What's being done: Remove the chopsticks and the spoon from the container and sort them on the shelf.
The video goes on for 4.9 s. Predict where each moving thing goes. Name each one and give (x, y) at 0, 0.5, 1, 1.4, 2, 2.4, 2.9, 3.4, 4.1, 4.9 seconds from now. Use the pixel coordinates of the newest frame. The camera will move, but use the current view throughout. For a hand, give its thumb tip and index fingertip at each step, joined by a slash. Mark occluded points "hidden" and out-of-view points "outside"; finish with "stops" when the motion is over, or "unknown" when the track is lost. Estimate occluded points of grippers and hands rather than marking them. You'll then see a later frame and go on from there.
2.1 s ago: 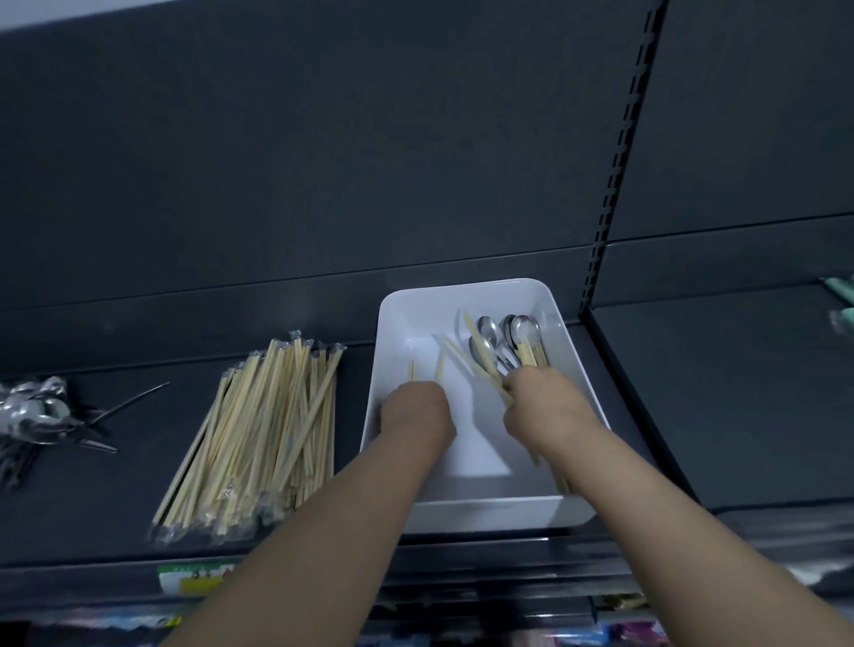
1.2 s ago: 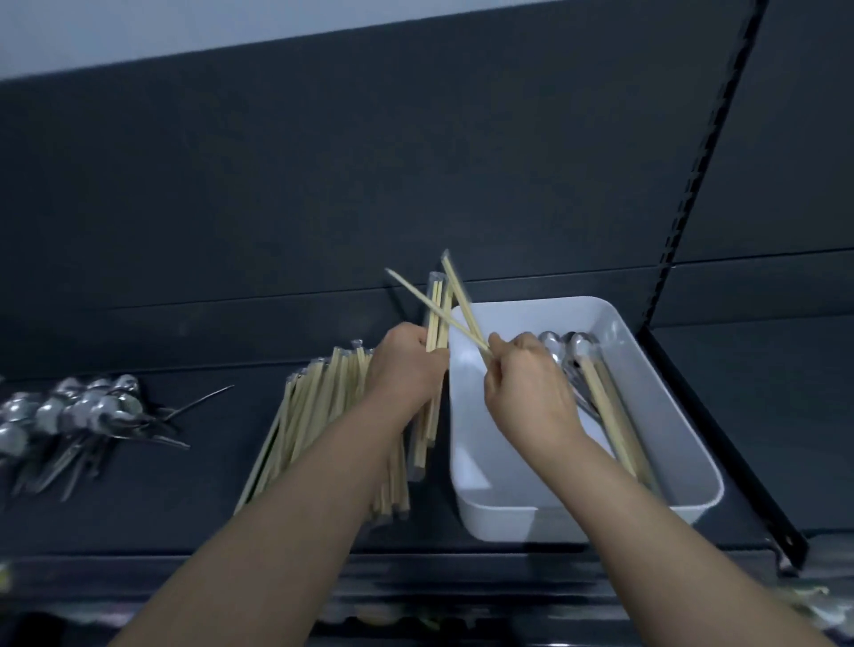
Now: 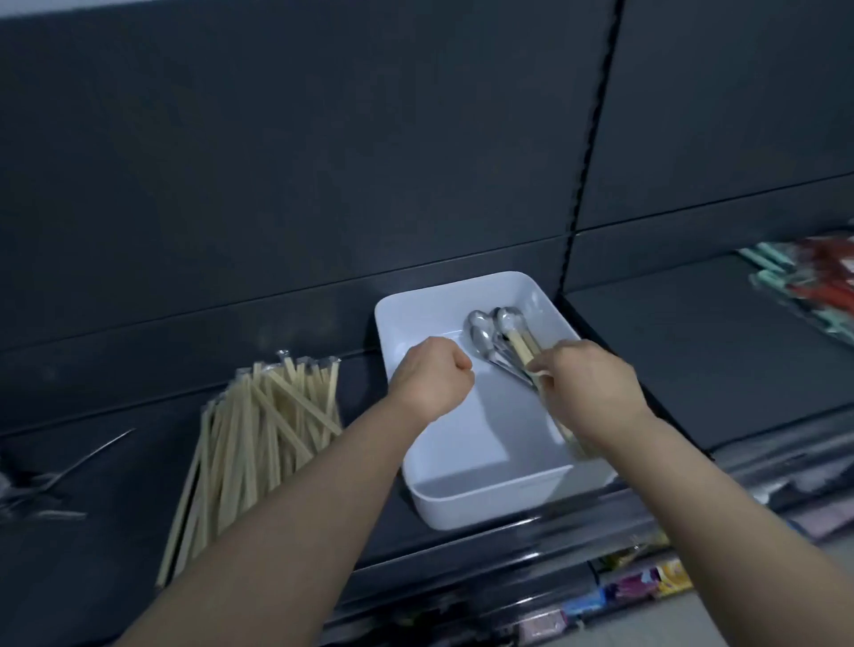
two wrapped chopstick pairs: (538, 376) (541, 395) (467, 376) (390, 349) (253, 457) hidden hidden hidden hidden hidden
wrapped chopstick pair: (542, 363) (542, 363) (513, 393) (448, 349) (306, 445) hidden hidden hidden hidden hidden
few metal spoons: (496, 350) (496, 350) (496, 350) (496, 350) (496, 350) (496, 350) (494, 353) (471, 358) (458, 349) (497, 341)
few metal spoons: (510, 324) (510, 324) (510, 324) (510, 324) (510, 324) (510, 324) (510, 324) (516, 338) (515, 360) (532, 319)
left hand: (457, 376)/(469, 377) (542, 393)/(533, 394) (467, 361)/(453, 363) (394, 325)/(376, 346) (245, 416)/(243, 405) (386, 344)/(403, 346) (503, 365)/(490, 363) (462, 371)/(461, 375) (450, 357)/(449, 350) (521, 356)/(493, 355)
right hand: (552, 372)/(524, 362) (588, 351)/(560, 343) (532, 375)/(521, 365) (455, 362)/(454, 327) (309, 439)/(307, 445) (443, 366)/(428, 357) (578, 407)/(558, 402) (562, 363)/(534, 359) (524, 371)/(522, 368) (573, 338)/(576, 331)

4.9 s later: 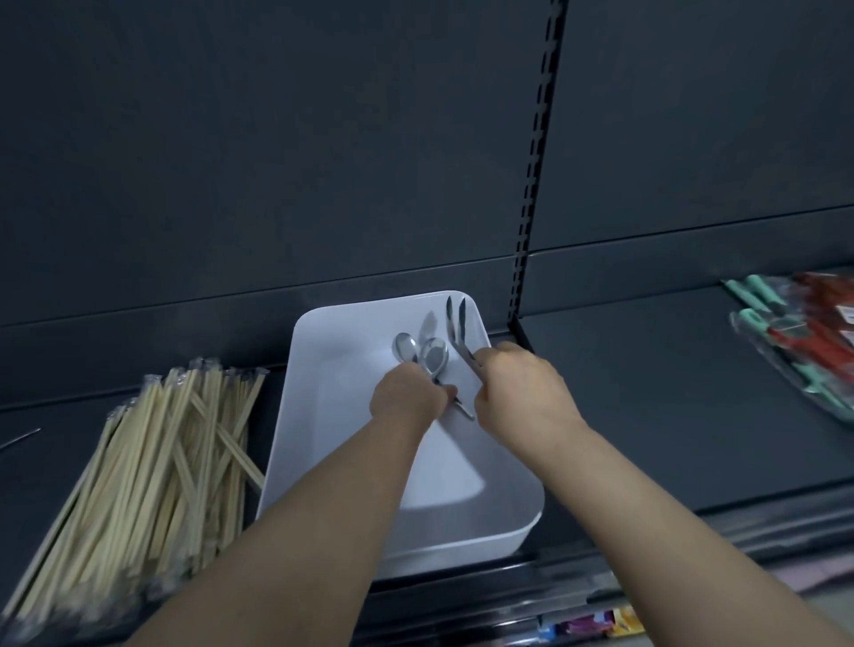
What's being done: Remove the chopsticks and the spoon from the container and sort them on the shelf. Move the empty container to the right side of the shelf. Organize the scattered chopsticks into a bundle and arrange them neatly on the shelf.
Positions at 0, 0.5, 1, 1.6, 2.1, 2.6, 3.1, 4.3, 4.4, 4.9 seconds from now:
white plastic container: (403, 434) (403, 434) (403, 434) (403, 434) (403, 434) (403, 434) (403, 434) (504, 421) (552, 426) (695, 379)
few metal spoons: (427, 370) (396, 359) (39, 446) outside outside outside hidden hidden hidden hidden
few metal spoons: (467, 350) (446, 341) (162, 390) outside outside outside hidden hidden hidden hidden
left hand: (452, 389)/(425, 383) (394, 374)/(402, 360) (16, 487)/(75, 465) outside outside outside outside (371, 462)/(412, 444) (425, 460)/(465, 441) (657, 413)/(653, 404)
right hand: (491, 384)/(491, 377) (482, 367)/(470, 366) (151, 434)/(138, 444) outside outside outside outside (464, 537)/(483, 518) (529, 539)/(548, 521) (802, 493)/(794, 418)

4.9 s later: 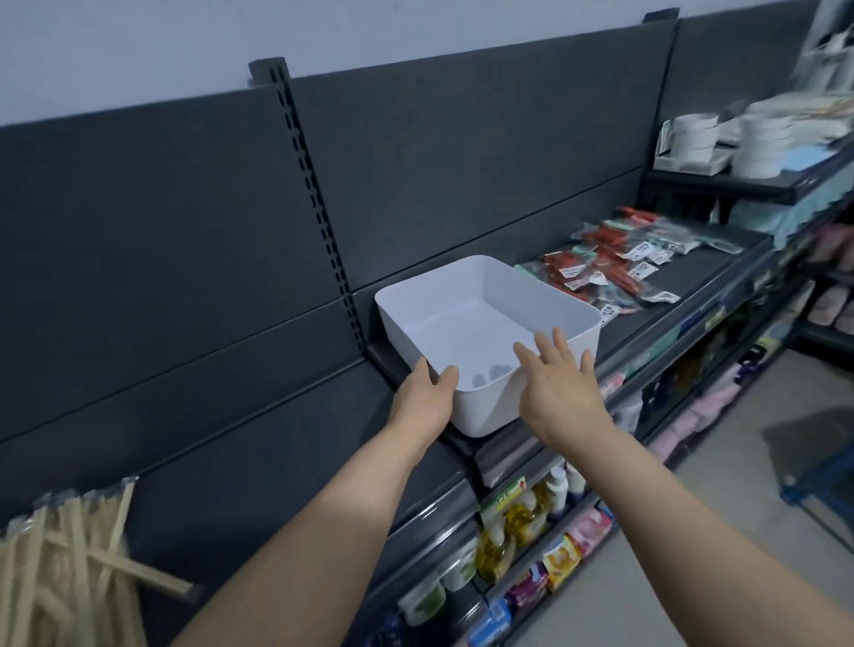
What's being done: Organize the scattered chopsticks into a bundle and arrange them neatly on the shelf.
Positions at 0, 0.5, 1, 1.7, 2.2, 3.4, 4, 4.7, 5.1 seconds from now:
white plastic container: (484, 340) (274, 359) stops
large pile of wrapped chopsticks: (67, 574) (67, 574) (35, 637) (235, 519) (308, 475) (318, 466) stops
bundle of wrapped chopsticks: hidden hidden hidden hidden hidden (19, 512) outside outside (42, 592)
left hand: (448, 365)/(450, 362) (280, 467)/(270, 455) outside (171, 501)/(160, 498) (236, 457)/(237, 464) (0, 466)/outside outside outside outside
right hand: (530, 376)/(518, 337) (343, 449)/(318, 421) outside/(63, 583) (219, 504)/(244, 454) (304, 423)/(306, 410) (19, 537)/(25, 526) outside (71, 557)/(36, 544) (85, 576)/(69, 542)

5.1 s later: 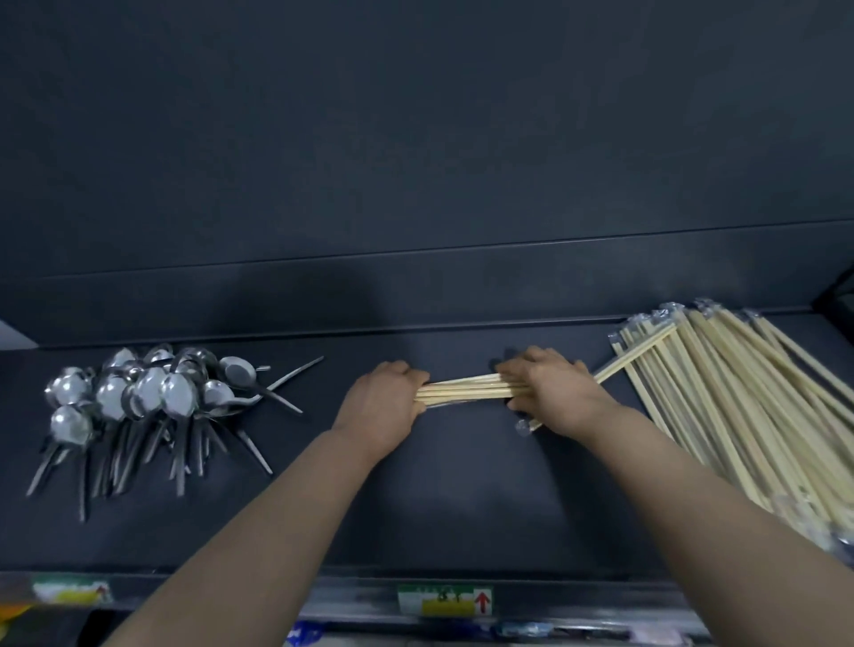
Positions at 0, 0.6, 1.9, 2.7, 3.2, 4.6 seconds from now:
bundle of wrapped chopsticks: (467, 390) (465, 362) (465, 346) stops
bundle of wrapped chopsticks: hidden hidden hidden (780, 409) (783, 328) (513, 419)
left hand: (422, 397)/(426, 372) (408, 378)/(431, 333) (565, 370)/(573, 354) (747, 409)/(722, 407) (742, 332)/(730, 330) (427, 385)/(424, 366)
right hand: (510, 400)/(494, 360) (534, 367)/(513, 327) (630, 412)/(603, 387) (808, 420)/(773, 404) (724, 419)/(701, 357) (546, 427)/(546, 402)

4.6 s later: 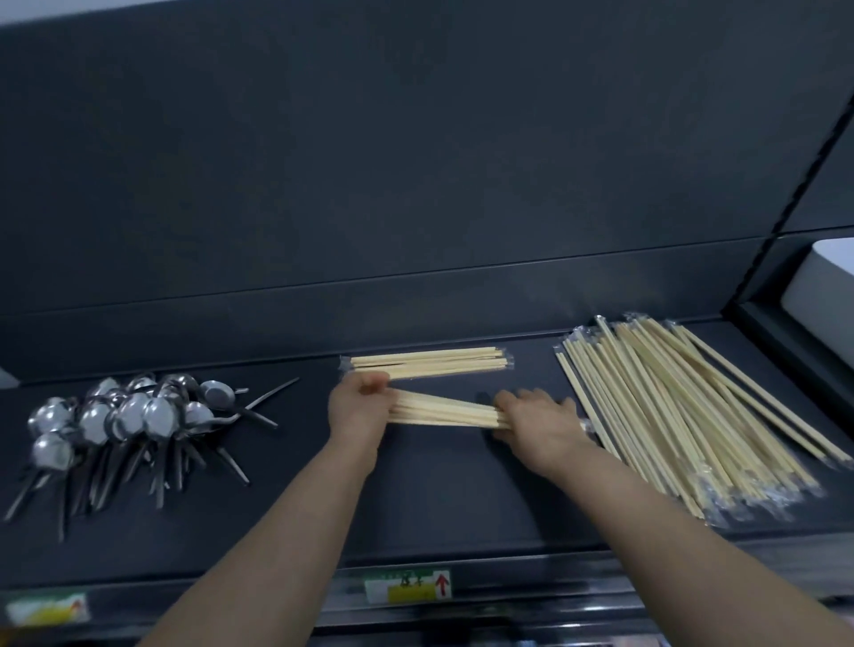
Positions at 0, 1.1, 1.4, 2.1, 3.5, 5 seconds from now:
bundle of wrapped chopsticks: (460, 412) (445, 421) (445, 426) (435, 392) (408, 383) (408, 383)
bundle of wrapped chopsticks: hidden hidden hidden hidden (651, 408) (566, 344)
left hand: (390, 393)/(387, 375) (403, 430)/(410, 416) (412, 435)/(410, 399) (396, 392)/(357, 356) (641, 385)/(623, 397) (622, 346)/(607, 325)
right hand: (496, 425)/(497, 404) (481, 415)/(467, 391) (478, 426)/(463, 387) (456, 396)/(491, 348) (697, 403)/(685, 384) (559, 411)/(556, 361)

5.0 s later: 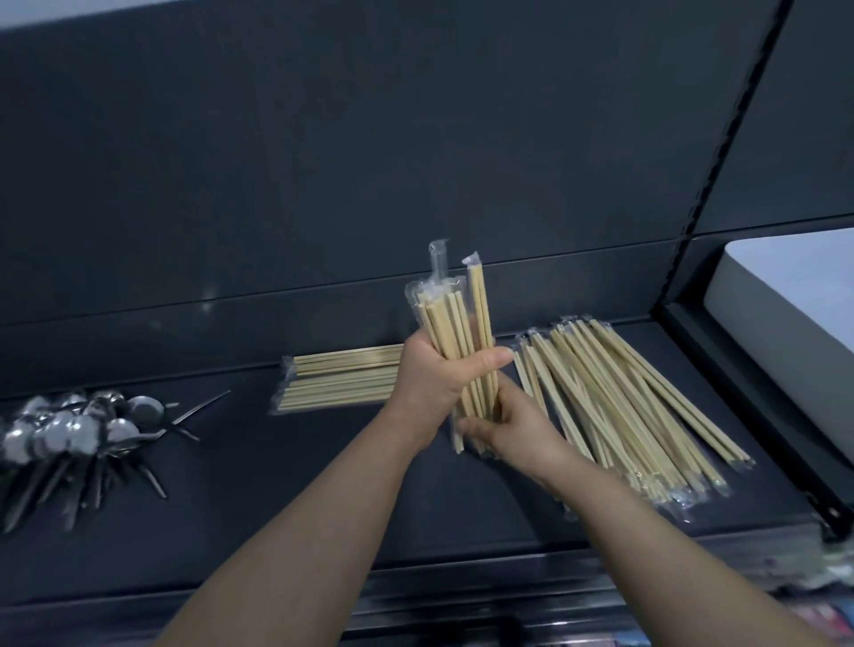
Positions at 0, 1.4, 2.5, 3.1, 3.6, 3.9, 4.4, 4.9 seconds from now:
bundle of wrapped chopsticks: (460, 354) (436, 365) (491, 361) (478, 364) (462, 358) (450, 370) (363, 421) (359, 445)
wrapped chopstick pair: hidden hidden (429, 341) (440, 358) (435, 334) hidden hidden hidden
left hand: (505, 355)/(489, 335) (436, 292)/(439, 303) (432, 282)/(437, 277) (443, 315)/(446, 318) (460, 335)/(457, 329) (482, 347)/(479, 336) (311, 424)/(284, 419) (309, 461)/(341, 419)
right hand: (459, 419)/(461, 369) (432, 409)/(431, 368) (463, 398)/(453, 374) (450, 403)/(445, 388) (438, 401)/(444, 394) (424, 427)/(430, 414) (400, 434)/(401, 404) (393, 459)/(375, 412)

